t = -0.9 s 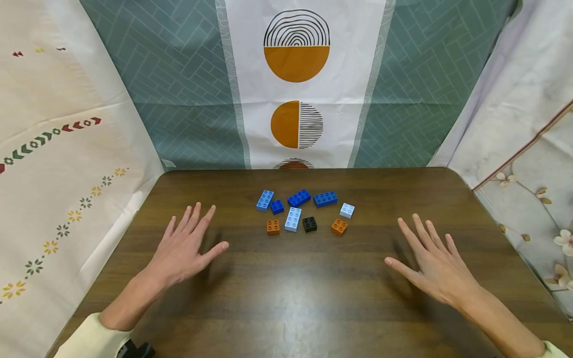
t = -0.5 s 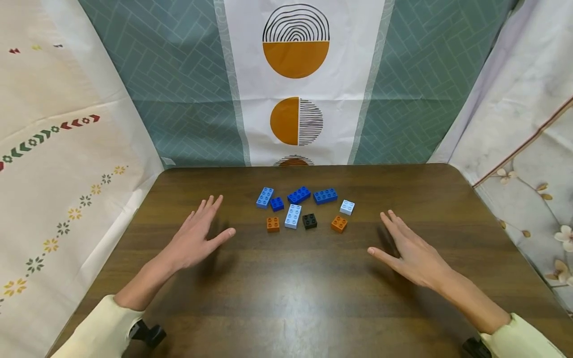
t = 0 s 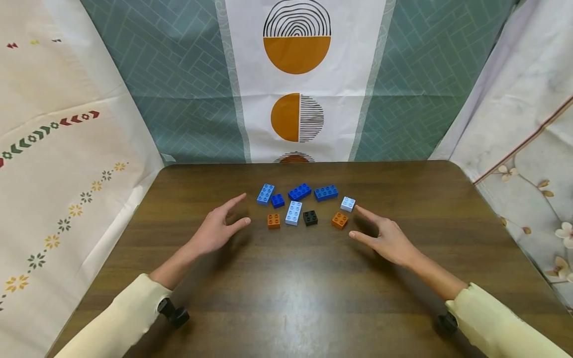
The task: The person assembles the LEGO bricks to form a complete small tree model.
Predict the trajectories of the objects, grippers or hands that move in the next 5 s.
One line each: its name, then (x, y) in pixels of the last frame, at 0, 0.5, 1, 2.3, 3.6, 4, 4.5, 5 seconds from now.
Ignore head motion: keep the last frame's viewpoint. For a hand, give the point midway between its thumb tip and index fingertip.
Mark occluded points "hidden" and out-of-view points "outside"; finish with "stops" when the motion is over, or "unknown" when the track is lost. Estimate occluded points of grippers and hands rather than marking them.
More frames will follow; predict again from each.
orange square brick: (274, 221) (274, 221) (274, 220) (278, 219) (300, 233) (305, 235) stops
orange square brick: (340, 220) (340, 220) (339, 220) (321, 233) (308, 242) stops
left hand: (245, 207) (262, 217) (267, 219) (271, 218) (293, 231) (298, 234) stops
right hand: (352, 219) (341, 218) (338, 218) (319, 232) (307, 239) stops

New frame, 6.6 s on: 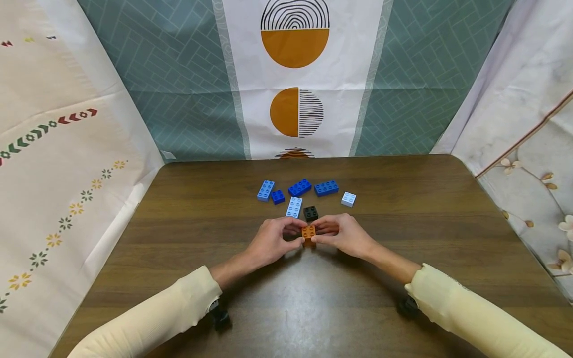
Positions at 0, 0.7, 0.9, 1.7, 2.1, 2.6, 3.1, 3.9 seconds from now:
right hand: (309, 233) (308, 233) (309, 233) (309, 234) (308, 234) (309, 234) (310, 234) (315, 221)

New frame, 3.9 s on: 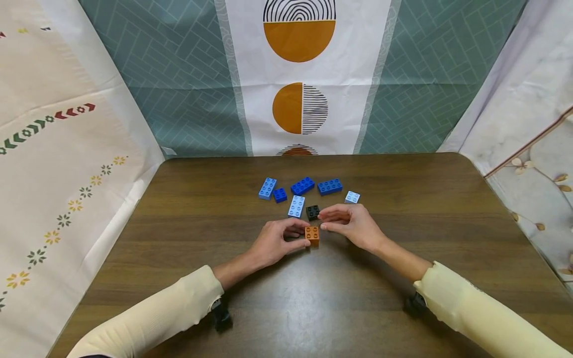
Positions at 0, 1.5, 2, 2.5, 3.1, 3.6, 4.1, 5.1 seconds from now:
black square brick: (312, 212) (313, 212) (312, 213) (314, 220) (314, 228) stops
right hand: (318, 221) (312, 210) (311, 211) (313, 220) (313, 227) stops

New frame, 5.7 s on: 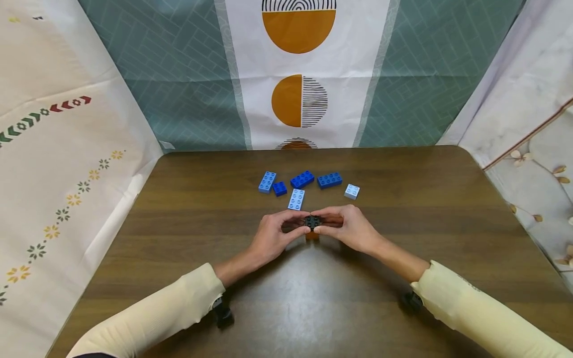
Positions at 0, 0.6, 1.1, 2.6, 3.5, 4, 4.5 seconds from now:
left hand: (307, 224) (304, 225) (303, 226) (298, 208) (296, 176) stops

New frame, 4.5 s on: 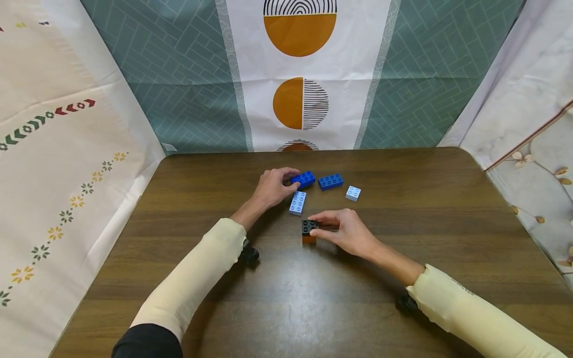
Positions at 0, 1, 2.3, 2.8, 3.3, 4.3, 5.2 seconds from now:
bright blue long brick: (303, 180) (301, 201) (294, 224) stops
left hand: (297, 178) (293, 201) (287, 225) (287, 225) (288, 225) (292, 224) (292, 224)
right hand: (307, 227) (308, 227) (307, 227) (303, 220) (301, 222) (301, 223) (328, 187)

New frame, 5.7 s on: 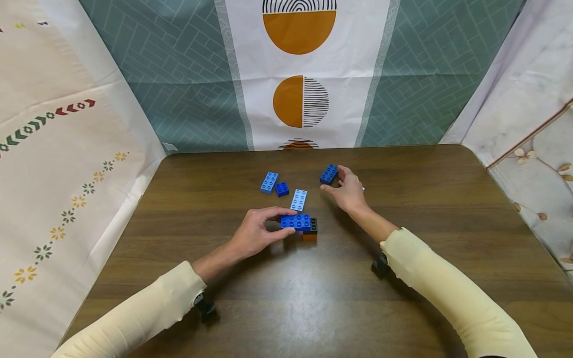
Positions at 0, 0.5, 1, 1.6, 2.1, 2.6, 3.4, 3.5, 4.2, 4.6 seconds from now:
muted dark blue long brick: (329, 174) (323, 175) (322, 178) (322, 186) (324, 203) (327, 217) (325, 222) stops
right hand: (328, 176) (320, 172) (321, 175) (321, 185) (324, 204) (326, 218) (325, 223) (324, 223) (304, 223) (305, 223)

